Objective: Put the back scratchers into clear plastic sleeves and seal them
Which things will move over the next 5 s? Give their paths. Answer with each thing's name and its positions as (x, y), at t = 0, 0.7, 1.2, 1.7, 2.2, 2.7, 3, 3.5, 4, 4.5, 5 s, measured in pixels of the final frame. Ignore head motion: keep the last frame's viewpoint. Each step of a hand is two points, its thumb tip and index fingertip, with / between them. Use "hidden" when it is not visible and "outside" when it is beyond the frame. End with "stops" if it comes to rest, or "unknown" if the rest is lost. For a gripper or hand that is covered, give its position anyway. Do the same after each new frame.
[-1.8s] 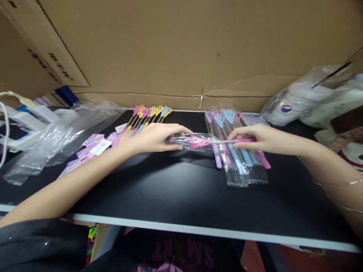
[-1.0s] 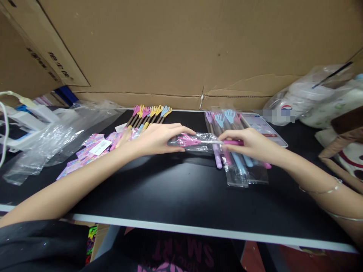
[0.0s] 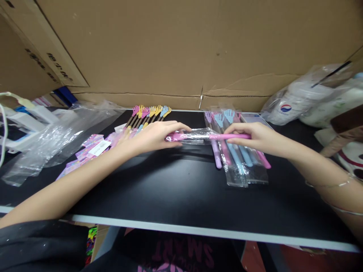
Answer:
pink back scratcher: (207, 137) (195, 144) (198, 141) (205, 132) (199, 137) (194, 129) (192, 130) (191, 131) (194, 123) (194, 140) (195, 141)
clear plastic sleeve: (192, 137) (193, 146) (198, 140) (204, 131) (202, 138) (201, 127) (200, 128) (200, 130) (203, 125) (195, 146) (196, 146)
left hand: (181, 143)/(189, 131) (190, 149)/(199, 140) (186, 149)/(194, 129) (176, 137)/(182, 123) (179, 139)/(185, 133) (172, 131)/(177, 126) (173, 133)/(178, 126) (179, 135)/(181, 127) (178, 124)/(178, 120) (190, 126)/(188, 126) (189, 134)/(196, 131)
right hand: (227, 141)/(225, 139) (211, 148)/(216, 141) (215, 145)/(214, 146) (222, 136)/(225, 135) (218, 141)/(226, 139) (232, 122)/(219, 125) (228, 124)/(222, 128) (227, 123)/(223, 129) (238, 123)/(227, 122) (206, 165)/(202, 163) (201, 165)/(197, 162)

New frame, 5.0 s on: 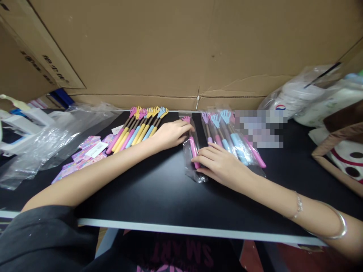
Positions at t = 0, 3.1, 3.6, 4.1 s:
left hand: (186, 134)/(192, 132) (182, 152)/(192, 147) (182, 152)/(192, 147) (181, 158)/(194, 151)

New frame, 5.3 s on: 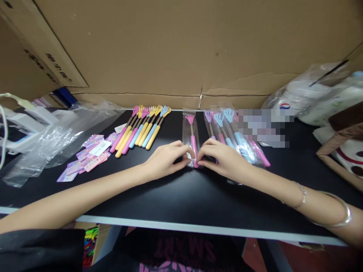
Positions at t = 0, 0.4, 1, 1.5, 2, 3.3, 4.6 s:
left hand: (188, 159)/(190, 158) (188, 157)/(188, 154) (186, 156)/(184, 154) (185, 157)/(185, 156) (181, 162)/(188, 155) (180, 171)/(186, 155) (185, 160)/(191, 144)
right hand: (199, 162)/(198, 164) (196, 155)/(195, 151) (195, 154)/(193, 153) (200, 155)/(193, 155) (204, 166)/(188, 155) (198, 178)/(188, 156) (193, 178)/(185, 160)

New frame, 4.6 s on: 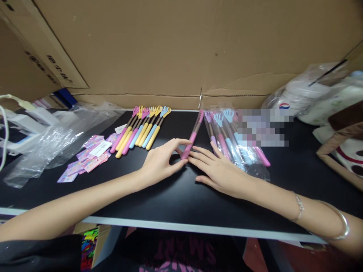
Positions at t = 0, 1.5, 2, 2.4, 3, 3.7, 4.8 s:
left hand: (185, 160)/(190, 144) (182, 159)/(185, 154) (181, 163)/(186, 156) (183, 156)/(179, 156) (183, 158)/(181, 158) (185, 159)/(179, 160) (183, 158)/(179, 160)
right hand: (193, 177)/(185, 160) (198, 163)/(194, 162) stops

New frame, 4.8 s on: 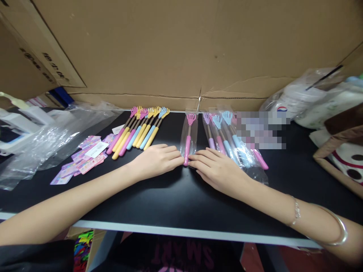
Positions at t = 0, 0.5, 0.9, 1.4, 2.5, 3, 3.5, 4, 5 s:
pink back scratcher: (188, 139) (188, 139) (187, 139) (187, 139) (219, 122) (233, 135) (233, 136) stops
clear plastic sleeve: (189, 138) (189, 138) (189, 138) (189, 139) (219, 123) (233, 135) (233, 136) stops
blue back scratcher: (153, 127) (153, 127) (153, 127) (153, 127) (153, 127) (153, 127) (153, 127) (153, 127) (160, 127)
left hand: (181, 161)/(177, 162) (182, 160)/(182, 160) (182, 161)/(187, 162) (181, 162)/(187, 163) (178, 161)/(184, 161) (179, 162)/(183, 162) (180, 163)/(183, 163) (176, 158)/(180, 157) (161, 135)/(165, 132)
right hand: (197, 167)/(189, 164) (197, 167)/(189, 162) (197, 144)/(193, 145) (186, 148)/(188, 149) (220, 133)/(217, 136) (240, 141)/(237, 144) unknown

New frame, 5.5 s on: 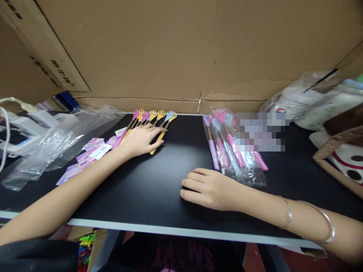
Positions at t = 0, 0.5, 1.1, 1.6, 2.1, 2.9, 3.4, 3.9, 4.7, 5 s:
yellow back scratcher: (163, 133) (162, 133) (163, 133) (163, 133) (171, 141) (193, 149) (189, 147) (189, 147) (197, 147) (198, 147)
left hand: (164, 140)/(165, 130) (161, 135)/(164, 130) (153, 133)/(161, 129) (161, 133)/(162, 131) (171, 144)/(173, 140) (183, 167)/(194, 156) (158, 132)/(163, 127) unknown
right hand: (189, 192)/(185, 194) (188, 191)/(181, 192) (187, 190)/(181, 191) (188, 190)/(181, 191) (187, 191)/(182, 192) (188, 189)/(185, 188) (189, 176)/(185, 175) (199, 163)/(196, 159) (204, 163)/(200, 155) (204, 163)/(202, 156)

